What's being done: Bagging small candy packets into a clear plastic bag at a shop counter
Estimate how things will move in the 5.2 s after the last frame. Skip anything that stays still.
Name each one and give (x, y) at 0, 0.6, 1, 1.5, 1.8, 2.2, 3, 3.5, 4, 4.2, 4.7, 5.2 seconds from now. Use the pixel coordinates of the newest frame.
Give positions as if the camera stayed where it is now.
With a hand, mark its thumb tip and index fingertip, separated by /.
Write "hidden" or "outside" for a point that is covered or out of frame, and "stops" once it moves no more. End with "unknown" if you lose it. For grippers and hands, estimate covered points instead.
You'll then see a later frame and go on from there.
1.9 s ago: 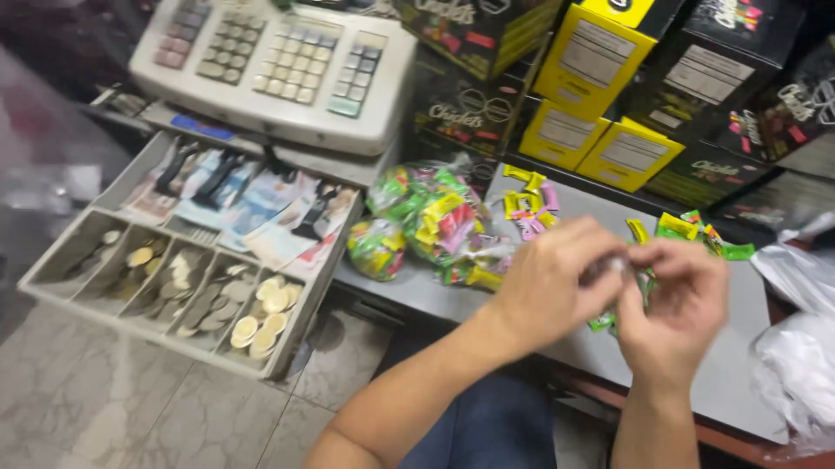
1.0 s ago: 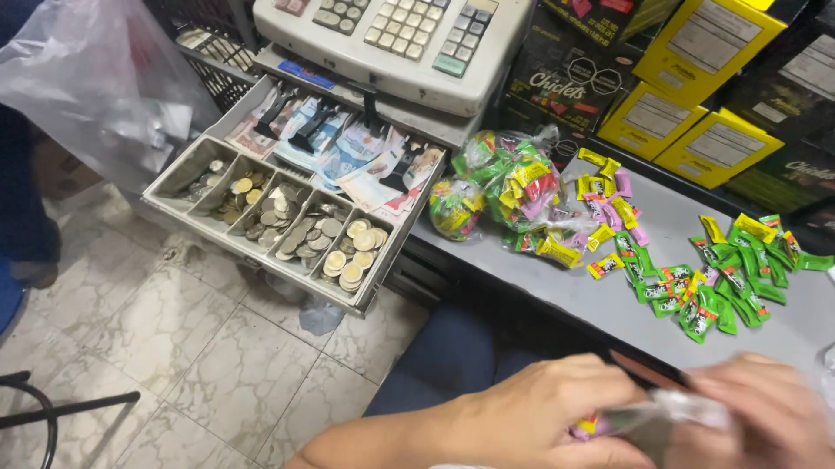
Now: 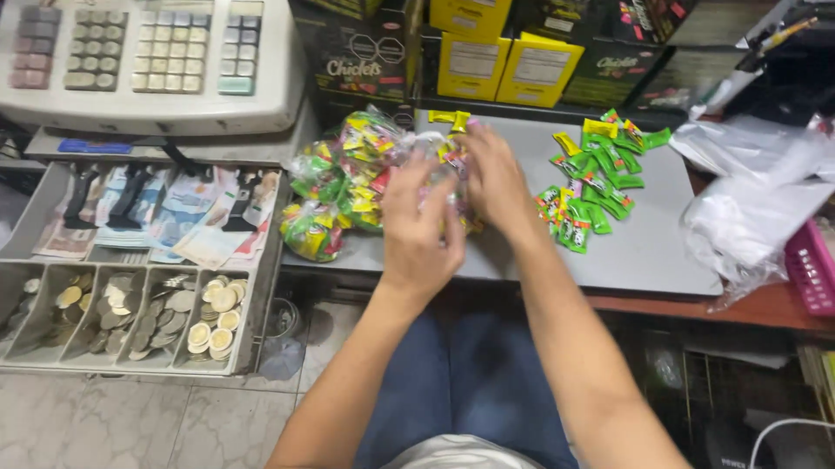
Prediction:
knotted clear bag of candies: (444, 185) (436, 202) (432, 211) stops
pile of loose candy packets: (581, 182) (564, 185) (551, 192) (540, 192) (536, 194) (539, 190) (579, 187) (575, 175) (595, 178) stops
left hand: (450, 206)/(457, 177) (477, 205)/(472, 190) (535, 141)/(491, 111) (497, 138)/(458, 117) (509, 147)/(484, 132) (509, 148)/(486, 136) (538, 163)/(545, 152) (580, 239)/(589, 198) (604, 259)/(609, 243) (680, 294)/(680, 286) (725, 270)/(732, 269) (736, 251)/(737, 253)
right hand: (473, 162)/(455, 140) (487, 168)/(480, 145) (583, 154)/(600, 134) (563, 105)/(567, 105) (561, 105)/(561, 104) (567, 98)/(565, 104) (604, 227)/(602, 214) (576, 241)/(594, 192) (666, 258)/(671, 249) (771, 299)/(781, 292) (785, 257)/(777, 256) (792, 249)/(782, 254)

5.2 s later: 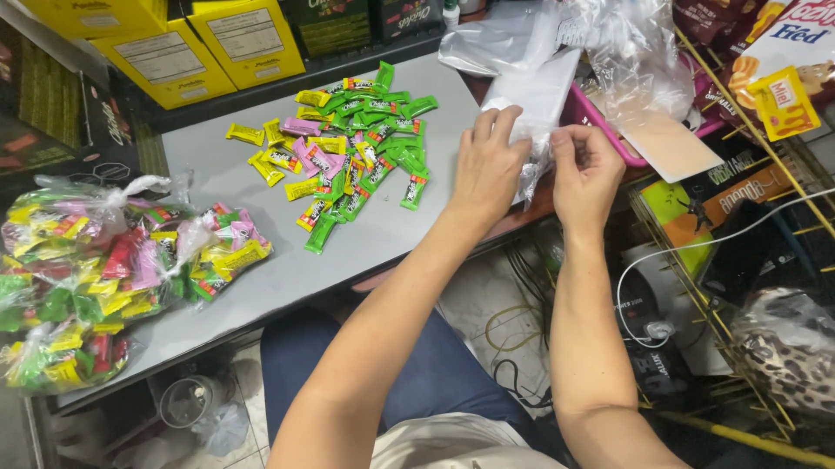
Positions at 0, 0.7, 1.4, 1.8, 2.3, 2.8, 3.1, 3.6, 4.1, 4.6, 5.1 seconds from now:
open clear plastic bag: hidden hidden (533, 140) (513, 143) (415, 194) (325, 141) (338, 120) (322, 103) (297, 115) (280, 123) (286, 103)
left hand: (523, 146)/(525, 147) (524, 144)/(514, 145) (518, 140)/(515, 140) (522, 166)/(512, 165) (365, 161)/(359, 176) (276, 115)/(275, 114) (280, 133)/(257, 102) (224, 109)/(190, 95) (250, 101)/(230, 113) (240, 140)/(223, 127) (297, 138)/(274, 107)
right hand: (558, 128)/(555, 135) (547, 139)/(549, 140) (523, 148)/(531, 124) (509, 143)/(514, 127) (473, 155)/(469, 85) (336, 60)/(337, 64) (372, 51)/(377, 54) (391, 42)/(406, 22) (318, 109)/(323, 105) (300, 110)/(309, 91) (316, 93)/(294, 79)

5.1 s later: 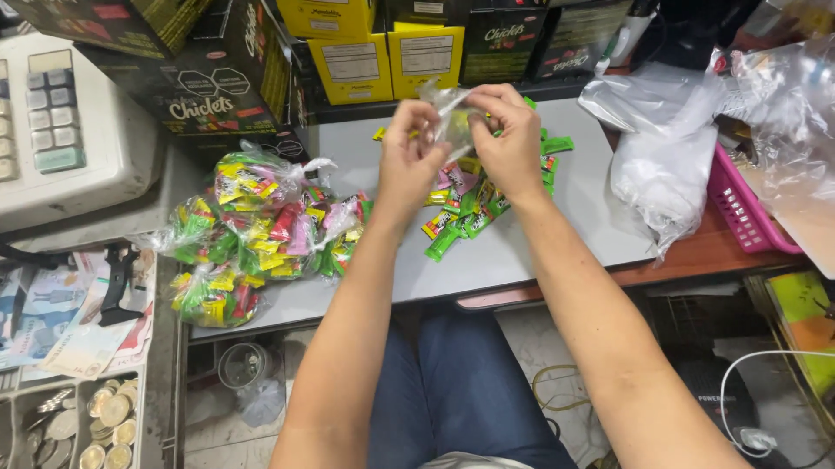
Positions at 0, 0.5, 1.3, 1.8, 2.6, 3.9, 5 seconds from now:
open clear plastic bag: (447, 121) (419, 121) (440, 144) (442, 147) (451, 150) (459, 132) (459, 142)
left hand: (447, 153)/(440, 122) (401, 140)/(432, 109) (420, 129)/(437, 107) (413, 134)/(446, 134) (433, 122)/(455, 90) (436, 134)/(465, 91) (438, 134)/(467, 102)
right hand: (475, 117)/(461, 101) (448, 169)/(460, 163) (491, 128)/(488, 118) (494, 149)/(496, 130) (486, 166)/(489, 131) (506, 211)/(475, 186) (493, 185)/(501, 169)

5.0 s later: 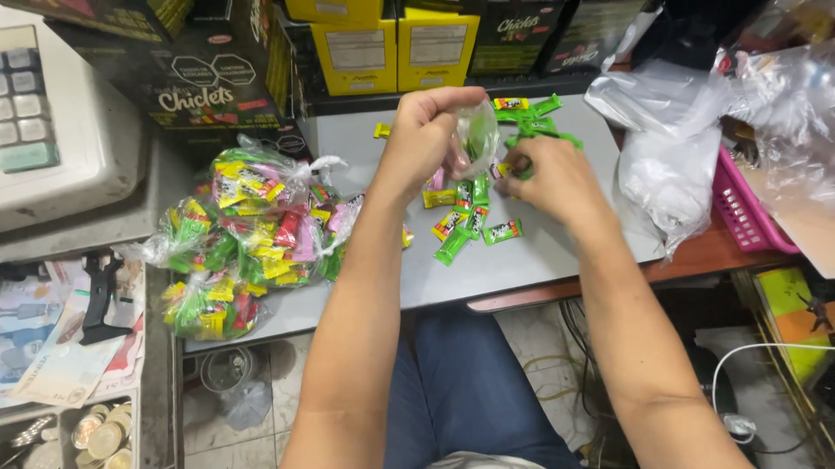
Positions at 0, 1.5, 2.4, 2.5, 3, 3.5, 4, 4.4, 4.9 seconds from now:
open clear plastic bag: (471, 138) (459, 127) (435, 100) (436, 102) (434, 104) (432, 104) (433, 107) (442, 116) (446, 109)
yellow candy packet: hidden hidden hidden (475, 115) (471, 110) (466, 107) (494, 69) (452, 73) hidden
left hand: (450, 129)/(480, 95) (441, 108)/(453, 77) (421, 89)/(425, 37) (425, 93)/(430, 43) (416, 98)/(426, 49) (415, 94)/(421, 48) (416, 92)/(423, 54) (423, 94)/(440, 63) (435, 98)/(443, 50)
right hand: (501, 182)/(508, 166) (502, 175)/(502, 160) (482, 149)/(462, 107) (472, 141)/(463, 111) (494, 103)/(484, 102) (483, 102)/(471, 98) (493, 74)/(497, 63) (463, 79)/(461, 77) (500, 84)/(486, 67)

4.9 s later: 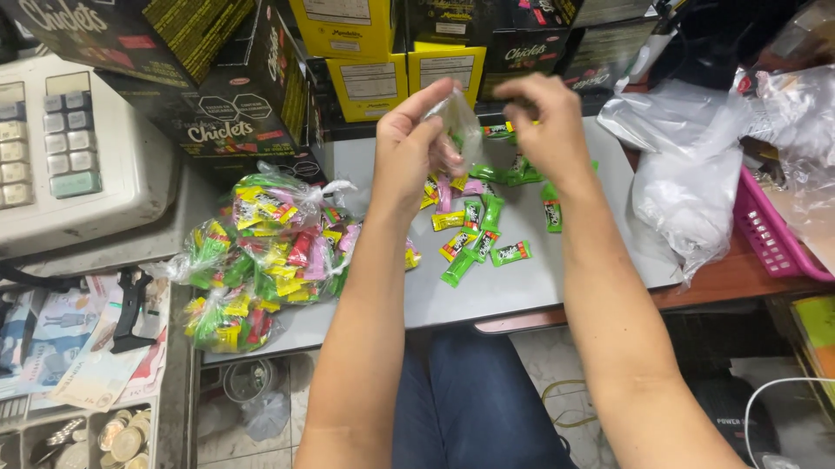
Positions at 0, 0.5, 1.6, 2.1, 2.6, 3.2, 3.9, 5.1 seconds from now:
open clear plastic bag: (454, 135) (457, 133) (456, 131) (462, 144) (454, 153) (422, 114) (445, 123) (464, 125)
left hand: (443, 126)/(451, 81) (448, 128)/(443, 78) (447, 120)/(443, 69) (456, 136)/(461, 86) (451, 135)/(458, 99) (409, 108)/(396, 48) (428, 117)/(427, 61) (458, 127)/(452, 64)
right hand: (509, 110)/(494, 94) (503, 138)/(494, 124) (464, 173)/(472, 161) (505, 94)/(551, 98) (450, 130)/(460, 127) (427, 155)/(431, 152) (491, 108)/(493, 92) (482, 151)/(479, 138)

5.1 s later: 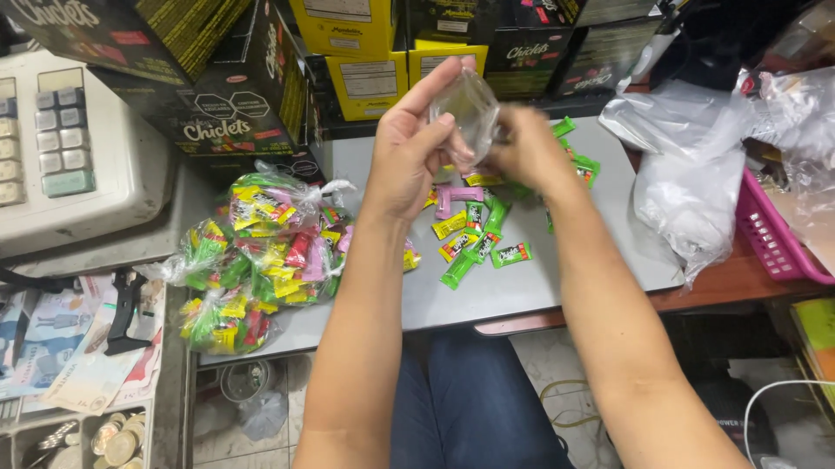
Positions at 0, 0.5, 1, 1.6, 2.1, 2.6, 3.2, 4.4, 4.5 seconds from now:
open clear plastic bag: (466, 124) (451, 127) (462, 141) (454, 131) (453, 131) (439, 112) (443, 119) (460, 139) (462, 139)
pink candy packet: hidden (484, 137) (451, 113) hidden hidden hidden hidden hidden hidden
left hand: (459, 125)/(454, 61) (437, 110)/(428, 56) (467, 130)/(455, 69) (450, 120)/(441, 62) (457, 124)/(444, 58) (439, 108)/(418, 45) (448, 117)/(434, 55) (455, 133)/(462, 97) (450, 133)/(464, 106)
right hand: (483, 150)/(479, 137) (492, 140)/(486, 132) (487, 102)/(478, 105) (496, 92)/(514, 100) (498, 95)/(496, 83) (482, 166)/(470, 147) (491, 98)/(490, 93) (528, 148)/(554, 123) (528, 156)/(542, 136)

